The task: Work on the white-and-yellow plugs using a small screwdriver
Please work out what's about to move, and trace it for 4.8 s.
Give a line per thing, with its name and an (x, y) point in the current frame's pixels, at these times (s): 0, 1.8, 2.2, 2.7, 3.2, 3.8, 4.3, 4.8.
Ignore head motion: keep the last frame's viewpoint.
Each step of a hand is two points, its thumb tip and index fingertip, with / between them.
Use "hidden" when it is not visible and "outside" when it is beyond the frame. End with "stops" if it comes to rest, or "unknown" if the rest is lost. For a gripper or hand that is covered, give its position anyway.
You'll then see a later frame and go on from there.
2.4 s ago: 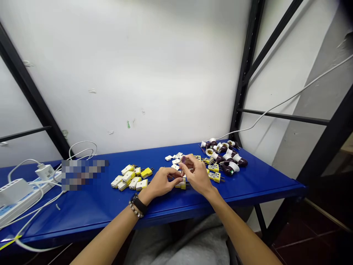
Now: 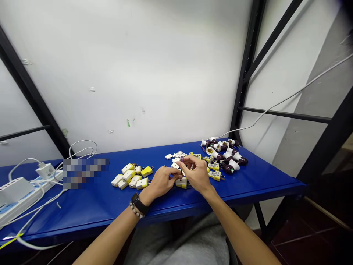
small purple-handled screwdriver: (181, 163) (215, 168) (209, 175) (188, 180) (189, 181) (186, 182) (185, 180) (185, 178)
assembled white-and-yellow plug: (181, 183) hidden (146, 165) stops
yellow plug base: (215, 175) (214, 174) (208, 183) (181, 185) (180, 184) (181, 185) (180, 182) (179, 181)
white plug cover: (197, 180) (197, 180) (194, 184) (169, 179) (177, 180) (180, 181) (178, 180) (178, 179)
left hand: (181, 175)/(184, 178) (158, 168)/(158, 163) (196, 189)/(195, 186) (168, 181)/(171, 175) (172, 184)/(177, 179) (176, 185)/(182, 185) (178, 182)/(184, 180) (179, 180)/(181, 177)
right hand: (177, 162)/(179, 163) (215, 180)/(218, 170) (211, 188)/(207, 176) (184, 193)/(182, 176) (185, 189)/(181, 180) (182, 191)/(180, 183) (183, 183)/(179, 181) (182, 182)/(181, 181)

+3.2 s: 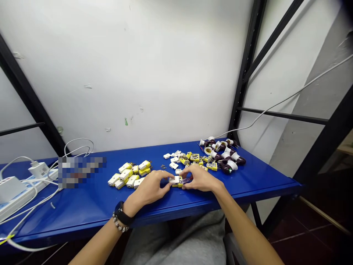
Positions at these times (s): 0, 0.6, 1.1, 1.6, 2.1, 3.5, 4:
small purple-handled screwdriver: (186, 180) (184, 181) (183, 179) (183, 178) (183, 178) (188, 169) (189, 159)
left hand: (170, 183)/(175, 179) (174, 184)/(180, 184) (176, 181)/(182, 179) (177, 180)/(179, 177) (178, 181)/(181, 175) (162, 169)/(165, 165) (162, 168)/(161, 172)
right hand: (183, 188)/(179, 179) (180, 190)/(177, 182) (181, 182)/(176, 181) (180, 182)/(179, 181) (180, 181)/(178, 180) (181, 170)/(182, 169) (184, 160)/(184, 159)

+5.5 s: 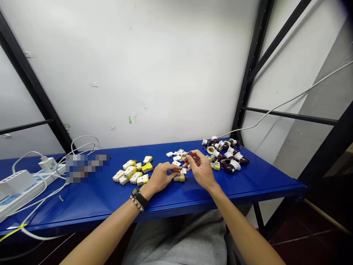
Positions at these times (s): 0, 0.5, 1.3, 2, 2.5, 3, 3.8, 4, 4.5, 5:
small purple-handled screwdriver: (188, 160) (184, 160) (180, 158) (178, 158) (179, 158) (193, 150) (193, 151) (199, 148) (205, 162) (206, 167)
yellow plug base: (180, 178) (180, 178) (180, 178) (181, 178) (181, 178) (181, 177) (175, 172) (159, 161) (150, 163) (141, 164)
white plug cover: (179, 177) (179, 177) (179, 176) (179, 176) (179, 176) (180, 176) (174, 170) (157, 160) (148, 161) (140, 162)
left hand: (179, 173)/(182, 169) (179, 171)/(181, 172) (179, 170)/(180, 172) (176, 170)/(180, 172) (177, 171)/(181, 172) (184, 181)/(185, 175) (177, 174)/(177, 166) (160, 162)/(160, 158) (158, 162)/(158, 158) (181, 175)/(184, 171)
right hand: (186, 156)/(187, 158) (182, 158)/(183, 161) (174, 155)/(178, 156) (175, 154)/(174, 154) (176, 155)/(175, 154) (192, 147)/(192, 147) (191, 149)/(192, 149) (198, 146)/(198, 146) (200, 166)/(203, 162) (204, 175)/(203, 163)

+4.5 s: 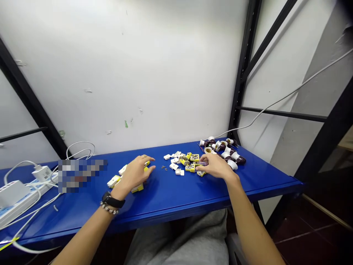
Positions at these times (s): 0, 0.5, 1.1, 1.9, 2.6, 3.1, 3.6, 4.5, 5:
small purple-handled screwdriver: (202, 163) (203, 168) (180, 180) (181, 174) (179, 177) (180, 180) (181, 171) (187, 149) (189, 149)
yellow plug base: (147, 166) (139, 168) stops
white plug cover: (145, 165) (138, 166) stops
yellow plug base: (201, 173) (202, 172) (176, 180) (173, 176) (173, 177) stops
white plug cover: (180, 172) (178, 176) (175, 173) (171, 173) (170, 176) (172, 178) (169, 176) stops
left hand: (154, 166)/(155, 161) (178, 178)/(182, 173) (175, 173)/(180, 172) (167, 176)/(171, 175) (164, 179)/(171, 175) (168, 179)/(172, 175) (161, 166)/(168, 163) (162, 169)/(163, 175) unknown
right hand: (197, 167)/(200, 164) (201, 176)/(200, 164) (176, 186)/(180, 176) (181, 176)/(180, 177) (181, 177)/(181, 179) (182, 180)/(181, 180) (176, 171)/(181, 173) (187, 145)/(184, 153) (190, 145)/(185, 151)

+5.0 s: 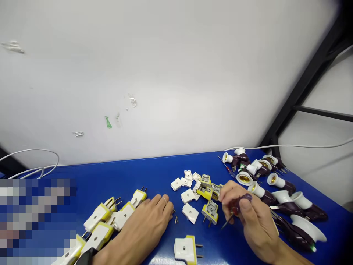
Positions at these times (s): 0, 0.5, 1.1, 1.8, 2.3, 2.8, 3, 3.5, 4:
small purple-handled screwdriver: (236, 209) (210, 200) (209, 202) (205, 225) (192, 227) (193, 237) (189, 231) (188, 236) (186, 236)
tiny metal screw: hidden (176, 214) (179, 215) (194, 237) hidden hidden hidden hidden hidden
right hand: (239, 199)/(223, 207) (219, 187)/(210, 196) (215, 190)/(207, 199) (196, 222)/(195, 239) (180, 233)/(183, 246) (181, 243)/(187, 242) (186, 242)/(182, 227) (184, 244)/(178, 228) (184, 238)/(177, 234)

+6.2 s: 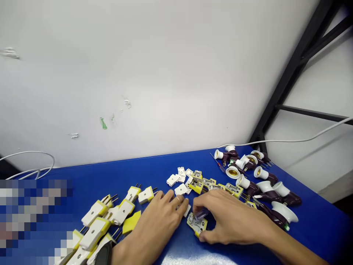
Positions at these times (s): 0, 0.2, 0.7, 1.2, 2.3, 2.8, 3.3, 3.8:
small purple-handled screwdriver: (201, 214) (199, 211) (196, 207) (194, 211) (201, 176) (208, 188) (200, 181) (201, 182)
yellow plug base: (197, 223) (194, 221) (188, 218) (187, 223) (188, 230) stops
white plug cover: (187, 211) (182, 213) (182, 215) (183, 221) (184, 228) stops
left hand: (178, 211)/(187, 204) (177, 215)/(183, 210) (176, 218)/(185, 210) (176, 227)/(188, 212) (168, 210)/(172, 215) (172, 208)/(172, 215) (172, 203)/(173, 211) (177, 202)/(176, 213)
right hand: (204, 240)/(197, 216) (204, 233)/(193, 211) (196, 226)/(182, 196) (194, 231)/(185, 200) (201, 176)/(197, 174) (203, 169)/(200, 164) (205, 169)/(206, 164) (206, 171)/(208, 165)

